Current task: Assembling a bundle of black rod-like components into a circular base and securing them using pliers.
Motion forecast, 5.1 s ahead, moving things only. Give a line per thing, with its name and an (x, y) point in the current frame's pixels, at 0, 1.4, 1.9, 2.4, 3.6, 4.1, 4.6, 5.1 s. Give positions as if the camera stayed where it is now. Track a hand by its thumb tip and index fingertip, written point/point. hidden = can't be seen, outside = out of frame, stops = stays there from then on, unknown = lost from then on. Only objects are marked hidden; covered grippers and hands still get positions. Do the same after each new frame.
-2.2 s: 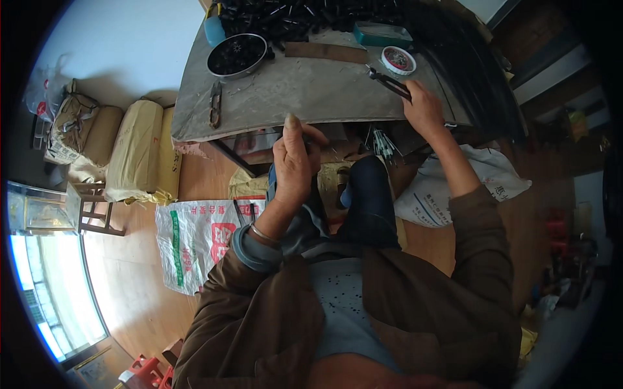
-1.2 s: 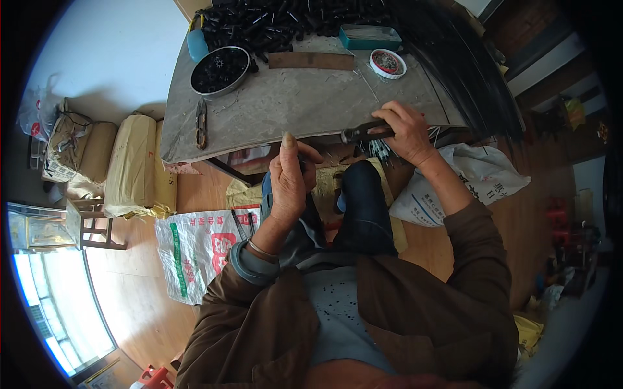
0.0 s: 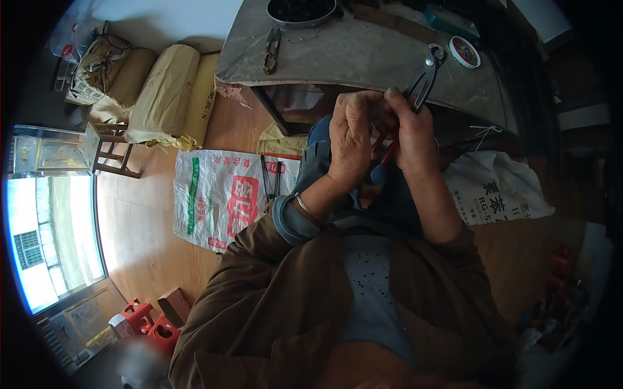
red-handled end-cutting pliers: (413, 99) (393, 108) (396, 111) (416, 152) (426, 176) (411, 179) (422, 177) (419, 143)
black rod bundle with circular base: (378, 122) (367, 130) (370, 126) (379, 125) (391, 134) (388, 134) (391, 133) (388, 128)
left hand: (355, 96)/(377, 99) (337, 96)/(370, 93) (341, 92)/(373, 92) (341, 77)/(379, 111) (383, 87)/(399, 132) (375, 90)/(392, 132) (380, 92)/(397, 133) (377, 89)/(399, 130)
right hand: (392, 90)/(388, 104) (371, 105)/(362, 115) (369, 108)/(362, 112) (407, 148)/(395, 146) (420, 179)/(406, 184) (397, 183)/(388, 181) (411, 180)/(402, 179) (424, 156)/(425, 148)

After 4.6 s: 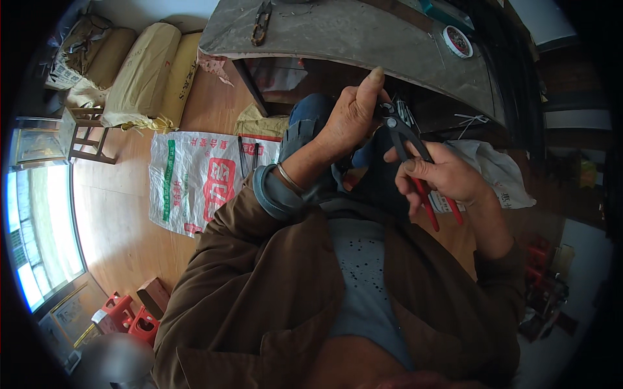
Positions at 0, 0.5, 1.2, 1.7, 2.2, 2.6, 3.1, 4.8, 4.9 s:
red-handled end-cutting pliers: (414, 158) (409, 124) (409, 117) (410, 51) (419, 62) stops
black rod bundle with circular base: (381, 113) (377, 108) (376, 99) (215, 81) (257, 161) (257, 161) (257, 161) hidden hidden
bundle of thin black rods: hidden hidden hidden hidden hidden hidden (513, 78) outside outside
left hand: (376, 69)/(388, 112) (372, 65)/(391, 110) (366, 59)/(387, 92) (76, 65)/(97, 48) (239, 127)/(222, 127) (256, 121)/(254, 123) (269, 127)/(268, 128) unknown
right hand: (404, 160)/(392, 160) (414, 137)/(415, 130) (404, 129)/(408, 121) (406, 58)/(425, 52) (486, 67)/(496, 70) (499, 60)/(503, 64) (512, 54)/(515, 58) (395, 56)/(387, 68) (396, 64)/(386, 74)

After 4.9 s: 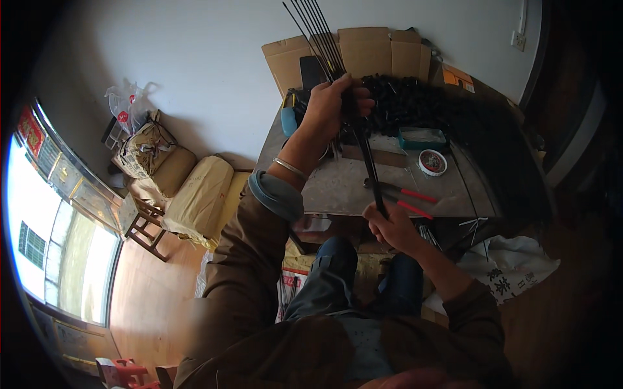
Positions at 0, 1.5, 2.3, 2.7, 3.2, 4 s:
bundle of thin black rods: (356, 122) (357, 171) (376, 184) (376, 182) (381, 170) (377, 174)
left hand: (347, 74)/(359, 83) (364, 179)/(378, 178) (385, 207)/(371, 160) (368, 198)/(373, 151) (394, 158)/(400, 154) (392, 153)/(398, 148)
right hand: (369, 210)/(367, 218) (372, 153)/(369, 147) (370, 164)/(361, 165) (369, 187)/(362, 186) (416, 132)/(417, 130) (419, 130)/(421, 129)

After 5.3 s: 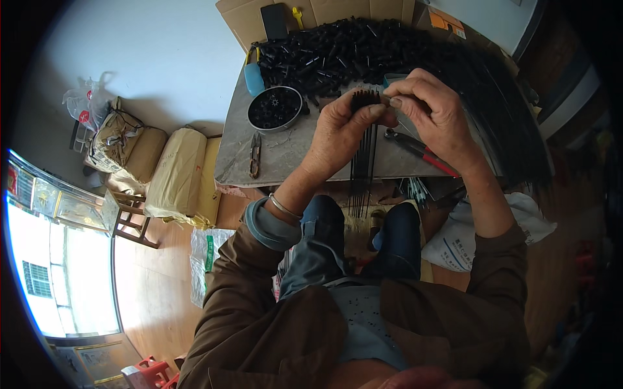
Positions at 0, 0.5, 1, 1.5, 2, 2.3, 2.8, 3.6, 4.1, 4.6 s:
bundle of thin black rods: (365, 141) (371, 144) (369, 146) (367, 150) (365, 150) (365, 139) (376, 149) (389, 153) (379, 164) (373, 169)
short thin metal wire: (385, 94) (396, 100) (398, 101) (390, 104) (373, 100) (353, 93) (399, 11) (443, 86) (430, 104) (444, 115)
left hand: (379, 108)/(389, 104) (396, 119)/(402, 113) (390, 133)/(388, 118) (390, 138)/(394, 116) (389, 136)/(390, 121) (386, 145)/(385, 133) (388, 180)/(385, 135) (385, 184)/(383, 137) (377, 194)/(370, 145) (379, 194)/(372, 147)
right hand: (399, 100)/(392, 93) (401, 109)/(401, 97) (393, 115)/(396, 102) (394, 108)/(399, 103) (366, 115)/(381, 96) (355, 101)/(363, 93) (424, 10)/(415, 13) (366, 73)/(371, 71) (412, 82)/(414, 82) (410, 81)/(411, 80)

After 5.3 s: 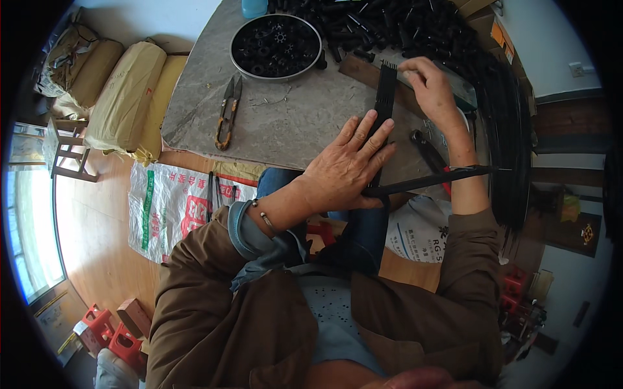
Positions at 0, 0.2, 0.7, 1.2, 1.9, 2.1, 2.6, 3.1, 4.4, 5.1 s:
short thin metal wire: (397, 68) (396, 70) (397, 69) (415, 64) (411, 63) (396, 68) (400, 72) (399, 70) (401, 67) (396, 63)
right hand: (412, 69)/(408, 65) (407, 74)/(403, 69) (402, 74)/(403, 65) (420, 69)/(420, 60) (420, 68)/(418, 63) (407, 70)/(403, 64) (405, 77)/(405, 63) (406, 72)/(407, 61) (409, 71)/(407, 68) (407, 66)/(404, 61)

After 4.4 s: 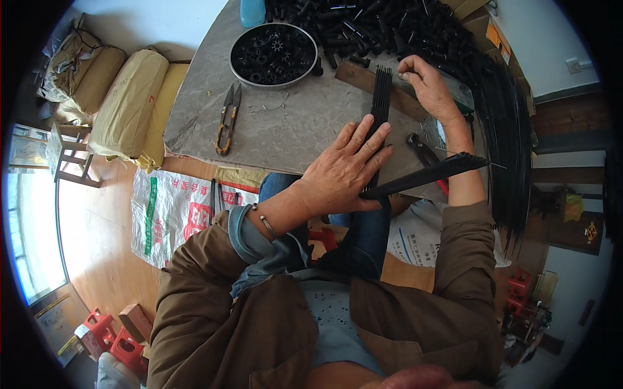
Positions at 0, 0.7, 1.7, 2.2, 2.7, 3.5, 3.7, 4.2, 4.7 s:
short thin metal wire: (494, 164) (492, 158) (489, 147) (491, 146) (492, 148) (490, 138) (490, 136) (494, 148) (493, 146)
right hand: (405, 76)/(403, 72) (402, 70)/(399, 66) (403, 72)/(401, 70) (402, 74)/(400, 71) (400, 74)/(399, 68) (414, 81)/(412, 76) (411, 84)/(412, 82) (413, 77)/(411, 74) (410, 76)/(407, 72)

